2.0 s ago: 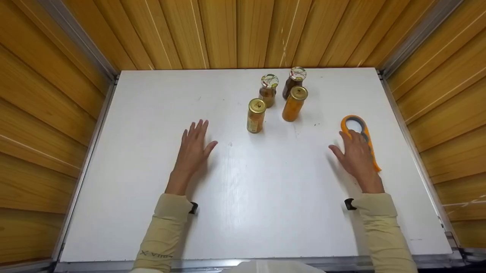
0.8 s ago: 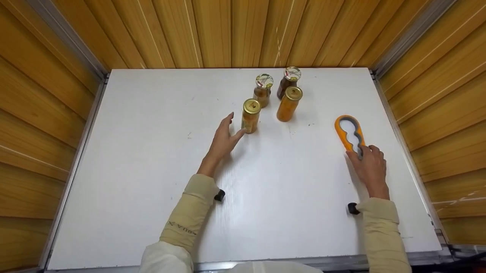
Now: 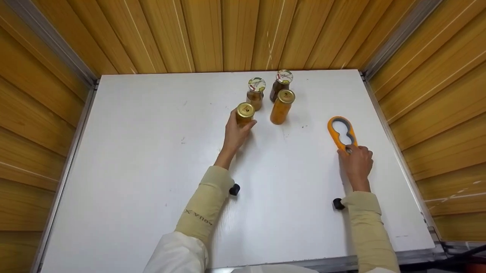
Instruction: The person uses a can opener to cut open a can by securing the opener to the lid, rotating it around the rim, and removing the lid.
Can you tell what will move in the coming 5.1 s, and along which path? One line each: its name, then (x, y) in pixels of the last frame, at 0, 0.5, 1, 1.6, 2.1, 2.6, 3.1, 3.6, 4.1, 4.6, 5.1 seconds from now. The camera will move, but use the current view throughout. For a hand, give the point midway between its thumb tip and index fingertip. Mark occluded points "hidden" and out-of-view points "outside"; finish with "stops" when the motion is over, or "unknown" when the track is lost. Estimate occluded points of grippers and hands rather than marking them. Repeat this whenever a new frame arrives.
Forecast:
orange and grey jar opener: (344, 137) (341, 138) (333, 135) (313, 126) (272, 127) (245, 130) (238, 137) stops
tall glass jar of orange food with green label: (244, 121) (245, 124) (246, 129) (245, 134) (244, 140) (241, 146) stops
gold metal jar lid: (245, 110) (247, 114) (248, 120) (246, 126) (245, 131) (243, 138) stops
left hand: (252, 116) (253, 120) (255, 126) (254, 132) (253, 138) (252, 147) (251, 148) (250, 148) (252, 145) (249, 145) (247, 145)
right hand: (348, 151) (346, 154) (337, 155) (321, 149) (285, 148) (261, 149) (256, 154) (254, 155) (253, 151) (252, 145) (262, 147)

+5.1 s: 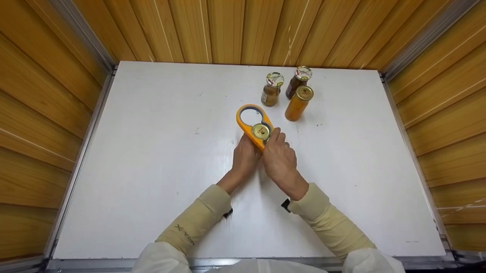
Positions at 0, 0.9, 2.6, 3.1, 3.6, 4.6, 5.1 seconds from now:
orange and grey jar opener: (256, 128) (255, 128) (257, 131) (258, 142) (262, 140) (283, 140) (287, 139)
tall glass jar of orange food with green label: (258, 142) (259, 142) (262, 144) (262, 149) (262, 154) (240, 134) (224, 114)
gold metal jar lid: (260, 131) (261, 131) (263, 130) (264, 141) (268, 138) (289, 141) (293, 141)
left hand: (262, 139) (263, 139) (273, 139) unknown
right hand: (277, 143) (279, 139) (282, 130) (280, 137) (284, 139) (305, 144) (309, 144)

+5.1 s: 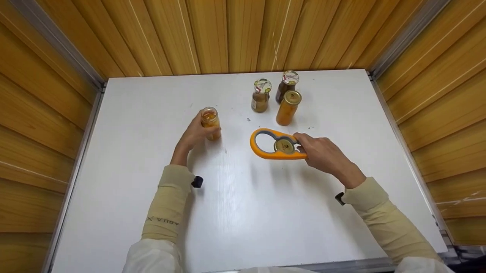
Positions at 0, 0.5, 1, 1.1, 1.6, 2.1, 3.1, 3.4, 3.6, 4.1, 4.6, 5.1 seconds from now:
orange and grey jar opener: (278, 145) (281, 145) (280, 144) (279, 144) (278, 143) (272, 143) (257, 155) (254, 160) (253, 162) (253, 166) (254, 168) (257, 166)
tall glass jar of orange food with green label: (212, 125) (199, 111) (190, 103) stops
gold metal jar lid: (284, 146) (287, 147) (286, 146) (286, 146) (285, 145) (279, 145) (265, 155) (263, 161) (262, 162) (261, 166) (261, 169) (253, 169)
left hand: (220, 121) (205, 107) (196, 100) (195, 100) (195, 106) (192, 115) (253, 155) (259, 161) (259, 162) (264, 169) (264, 172) (255, 173)
right hand: (301, 149) (303, 150) (302, 149) (302, 149) (301, 148) (296, 147) (280, 155) (278, 159) (278, 161) (276, 166) stops

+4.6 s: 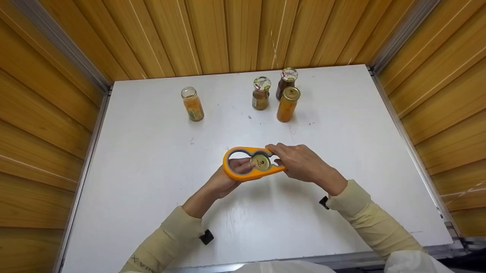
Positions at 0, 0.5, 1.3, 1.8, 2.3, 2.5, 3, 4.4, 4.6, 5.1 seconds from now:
orange and grey jar opener: (254, 163) (258, 160) (269, 156) (269, 154) (271, 154) (272, 153) (272, 153) (298, 139) (307, 135) (325, 131)
gold metal jar lid: (260, 162) (253, 163) (192, 134) (185, 123) (192, 125) (194, 126) stops
left hand: (264, 166) (256, 168) (193, 134) (191, 126) (197, 130) (199, 133) (203, 134) (247, 122) (258, 121) (276, 113)
right hand: (275, 161) (279, 160) (288, 157) (289, 156) (291, 157) (292, 157) (291, 157) (319, 146) (328, 142) (347, 140)

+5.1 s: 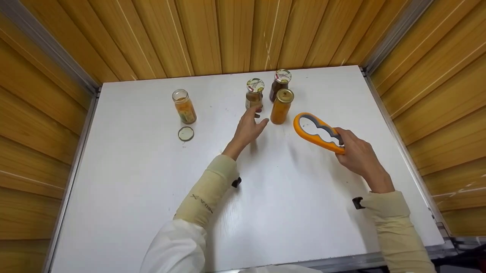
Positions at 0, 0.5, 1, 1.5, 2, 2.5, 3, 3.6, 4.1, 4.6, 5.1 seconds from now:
orange and grey jar opener: (319, 133) (327, 134) (327, 135) (320, 137) (305, 133) (286, 131) (250, 138) (233, 145) stops
tall glass jar of orange food: (281, 108) (282, 107) (282, 108) (274, 120) (260, 133) (239, 149) (234, 158) stops
gold metal jar lid: (285, 96) (286, 95) (285, 96) (278, 108) (263, 121) (239, 138) (234, 149) (238, 147) stops
left hand: (269, 115) (282, 105) (288, 102) (282, 114) (269, 129) (248, 144) (243, 152) (245, 153) (245, 154) stops
right hand: (341, 143) (348, 145) (348, 146) (339, 148) (325, 144) (308, 142) (274, 146) (259, 151) (259, 153) stops

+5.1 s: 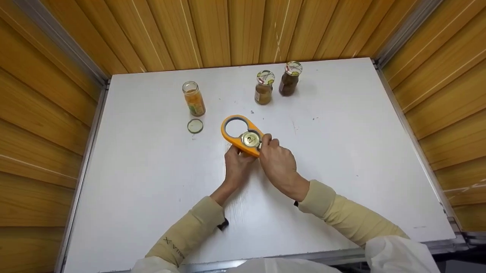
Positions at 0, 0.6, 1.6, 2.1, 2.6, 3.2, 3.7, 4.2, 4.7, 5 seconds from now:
orange and grey jar opener: (244, 136) (248, 140) (256, 150) (256, 152) (257, 148) (272, 139) (281, 136) (288, 136) (294, 132) (296, 131)
tall glass jar of orange food: (248, 151) (253, 156) (261, 162) hidden hidden (254, 149) (244, 134) (238, 118) (233, 106) (228, 100)
gold metal jar lid: (251, 139) (256, 143) (263, 148) (262, 149) (264, 145) (279, 139) (287, 137) (294, 137) (300, 133) (302, 132)
left hand: (258, 148) (264, 152) (266, 158) unknown
right hand: (273, 146) (278, 150) (279, 145) (277, 143) (280, 141) (294, 138) (303, 138) (311, 139) (316, 136) (320, 135)

